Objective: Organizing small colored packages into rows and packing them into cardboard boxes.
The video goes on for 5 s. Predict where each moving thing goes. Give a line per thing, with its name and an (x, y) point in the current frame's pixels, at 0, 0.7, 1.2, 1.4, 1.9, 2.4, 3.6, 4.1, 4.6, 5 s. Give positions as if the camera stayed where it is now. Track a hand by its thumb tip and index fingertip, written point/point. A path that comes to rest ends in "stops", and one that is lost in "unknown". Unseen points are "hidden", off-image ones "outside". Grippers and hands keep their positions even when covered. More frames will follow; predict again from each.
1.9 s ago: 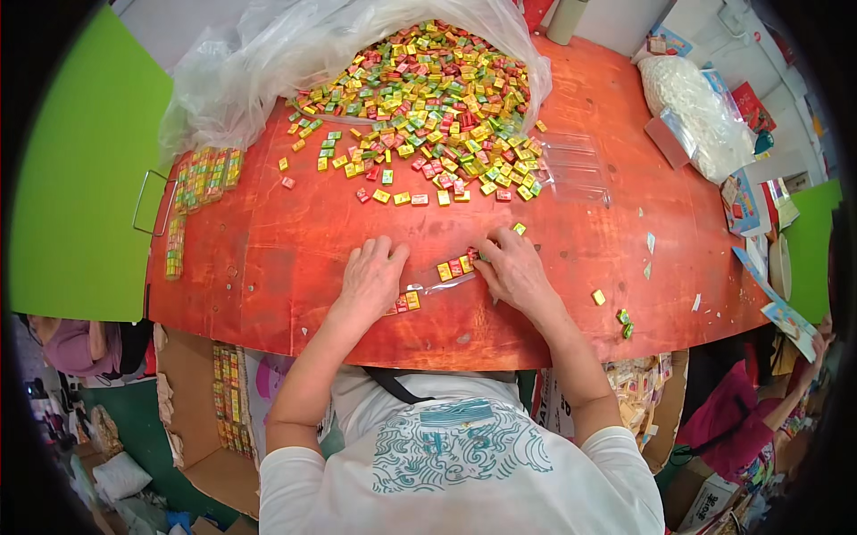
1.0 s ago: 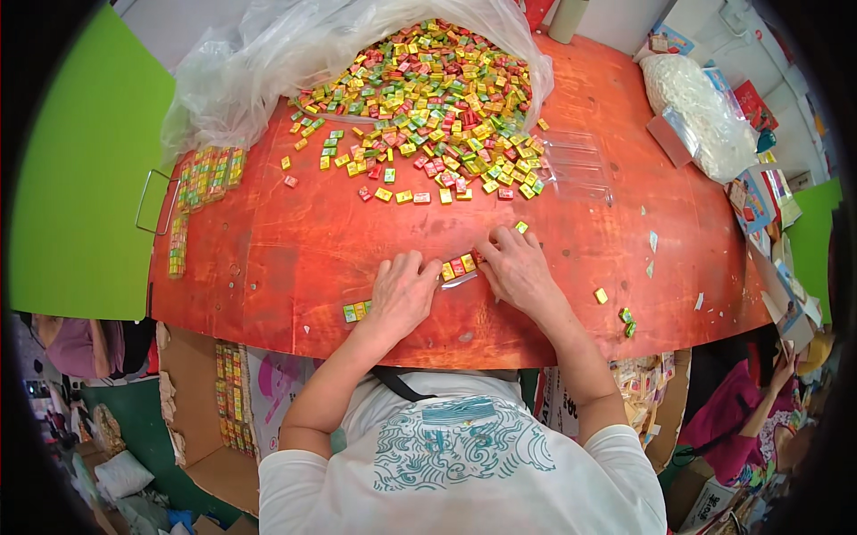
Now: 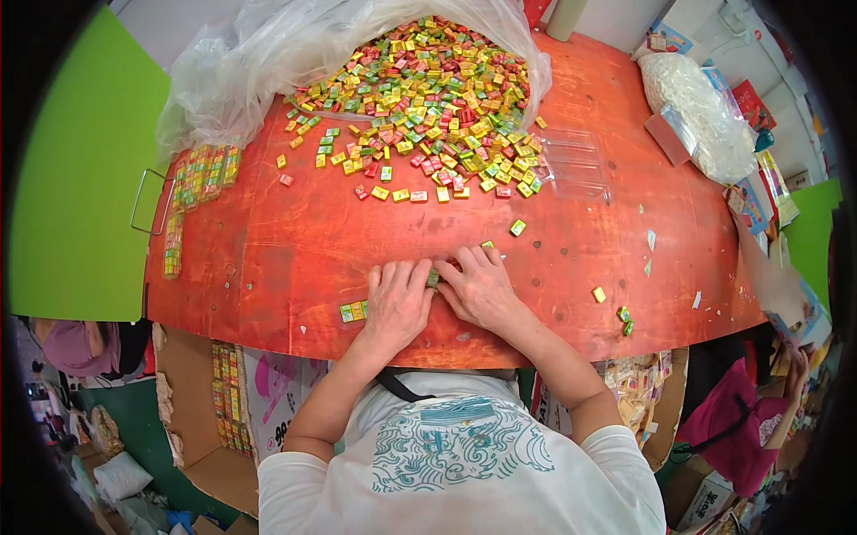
left hand: (429, 291)/(426, 264) (428, 299)/(422, 271) (429, 288)/(419, 263) (431, 289)/(424, 262) (429, 290)/(428, 265) (472, 289)/(484, 256) (424, 299)/(417, 259) (421, 301)/(416, 268) (416, 297)/(414, 270) (415, 297)/(407, 256)
right hand: (443, 285)/(436, 264) (432, 280)/(432, 270) (429, 200)/(428, 184) (425, 199)/(428, 191) (508, 258)/(513, 249) (502, 264)/(509, 257) (489, 264)/(491, 260) (438, 290)/(436, 256) (435, 293)/(433, 258) (437, 291)/(436, 248)

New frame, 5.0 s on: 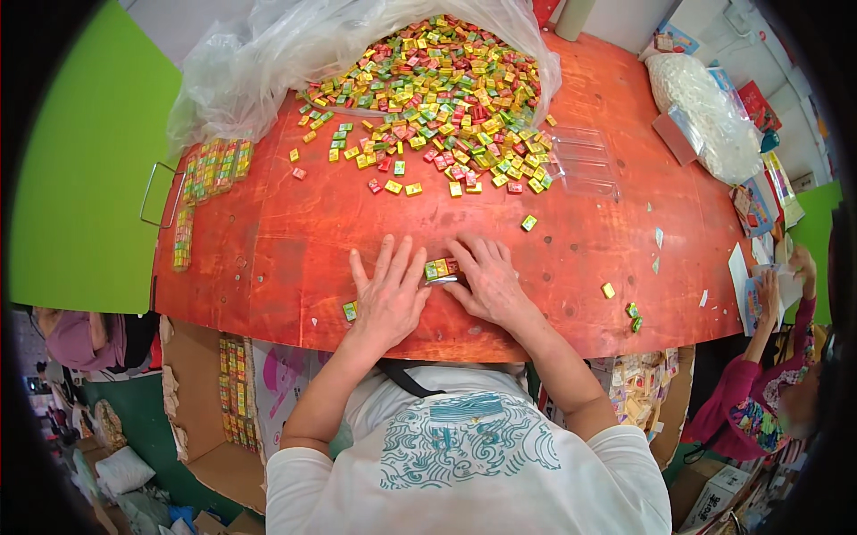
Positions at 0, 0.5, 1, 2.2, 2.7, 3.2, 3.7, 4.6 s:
long clear pack of colored candies: (423, 277) (421, 281) (424, 278) (425, 275) (424, 275) (425, 272) (423, 249) (365, 279)
left hand: (426, 292)/(419, 251) (457, 277)/(473, 241) (455, 271)/(471, 240) (452, 272)/(480, 253) (454, 272)/(479, 256) (452, 269)/(480, 251) (427, 247)/(453, 216) (367, 296)/(377, 254)
right hand: (448, 286)/(448, 243) (512, 274)/(521, 237) (501, 256)/(494, 237) (496, 259)/(490, 240) (491, 258)/(489, 244) (507, 270)/(496, 256) (522, 265)/(519, 252) (522, 271)/(519, 261)

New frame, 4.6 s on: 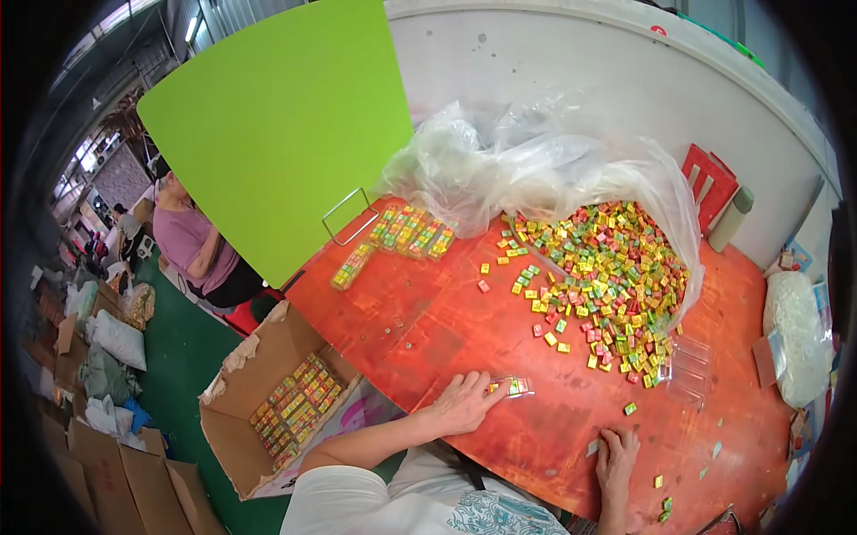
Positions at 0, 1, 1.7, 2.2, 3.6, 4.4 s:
long clear pack of colored candies: (482, 392) (419, 232) (424, 231) stops
left hand: (480, 406)/(509, 380) (424, 247)/(422, 230) (432, 234)/(428, 219) (434, 233)/(428, 222) (386, 227)/(382, 220) (398, 229)/(385, 214)

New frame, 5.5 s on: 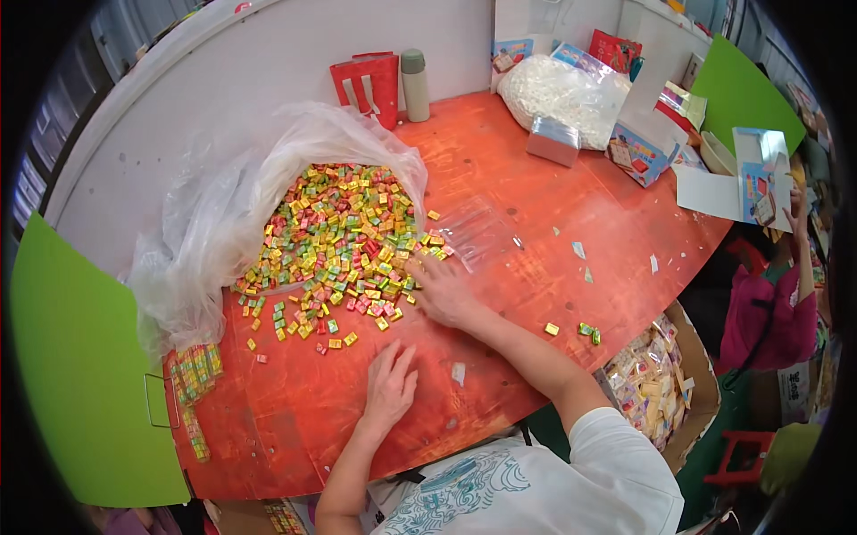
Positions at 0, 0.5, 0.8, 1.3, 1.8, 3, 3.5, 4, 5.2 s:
set of clear plastic trays: (479, 231) (473, 238) (495, 247) (508, 288) (466, 344) (412, 415) (420, 417) stops
single narrow clear plastic tray: hidden hidden hidden hidden (365, 397) (361, 379) (349, 381) stops
left hand: (414, 374)/(411, 347) (423, 368)/(421, 343) (466, 332)/(467, 299) (433, 276)/(431, 270) (382, 403)/(383, 392) (397, 397)/(386, 372) (334, 352)/(324, 337) (341, 354)/(334, 341) (344, 358)/(332, 353)
right hand: (417, 293)/(412, 264) (461, 237)/(458, 215) (481, 246)/(481, 224) (494, 294)/(489, 266) (457, 356)/(444, 328) (405, 419)/(397, 395) (389, 336)/(389, 324) (361, 332)/(365, 323) (385, 334)/(378, 320)

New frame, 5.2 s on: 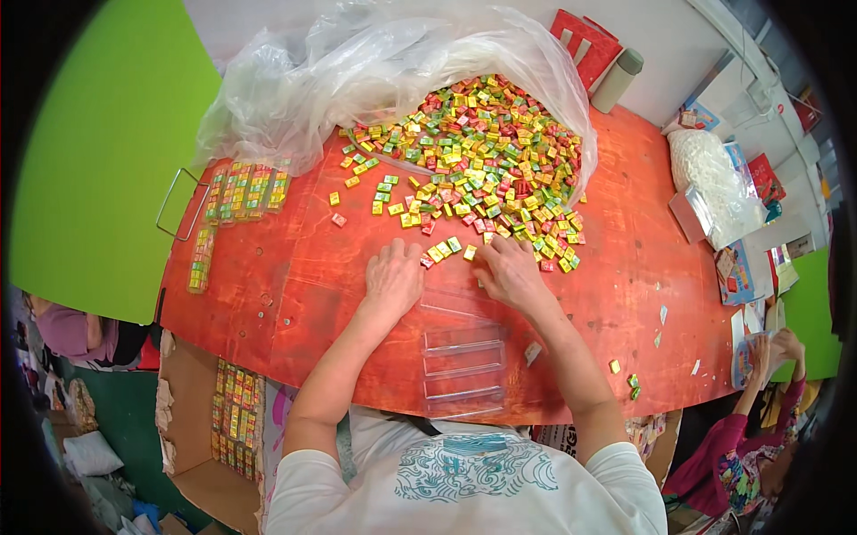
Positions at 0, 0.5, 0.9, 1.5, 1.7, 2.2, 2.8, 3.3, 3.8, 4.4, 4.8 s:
left hand: (422, 269)/(412, 258) (454, 253)/(451, 240) (456, 259)/(454, 240) (453, 259)/(450, 246) (452, 259)/(449, 245) (445, 261)/(441, 248) (450, 261)/(444, 241) (450, 259)/(444, 244) (399, 271)/(391, 238) (399, 273)/(397, 250) (408, 273)/(407, 247)
right hand: (479, 272)/(481, 255) (474, 261)/(479, 248) (483, 253)/(486, 241) (482, 243)/(493, 237) (476, 248)/(481, 240) (481, 266)/(485, 254) (490, 258)/(491, 247) (475, 254)/(483, 245) (485, 252)/(487, 245) (464, 256)/(460, 237) (454, 263)/(453, 241)

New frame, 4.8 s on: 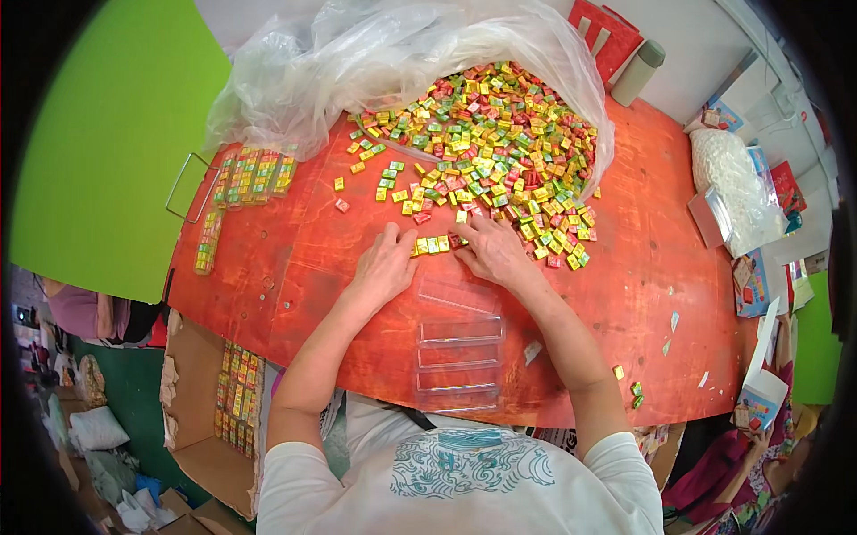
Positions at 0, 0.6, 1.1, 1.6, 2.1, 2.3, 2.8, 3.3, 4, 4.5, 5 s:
single narrow clear plastic tray: (457, 294) (457, 294) (456, 306) (454, 301) (436, 286) (426, 291) (437, 298) stops
short row of wrapped candies: (438, 245) (451, 256) (461, 301) (459, 301) (440, 287) (429, 292) (442, 298) stops
left hand: (411, 261)/(411, 235) (427, 264)/(433, 246) (434, 296)/(443, 264) (442, 317)/(443, 265) (420, 285)/(428, 252) (408, 290)/(413, 260) (460, 247)/(473, 230) (460, 236)/(473, 223) (461, 252)/(462, 235) (479, 261)/(488, 234) (476, 258)/(478, 231)
right hand: (459, 253)/(458, 231) (467, 265)/(470, 245) (486, 308)/(495, 290) (493, 304)/(494, 292) (473, 281)/(472, 272) (495, 268)/(498, 255) (508, 252)/(510, 239) (488, 259)/(499, 249) (498, 266)/(503, 250) (510, 246)/(508, 229) (497, 270)/(500, 257)

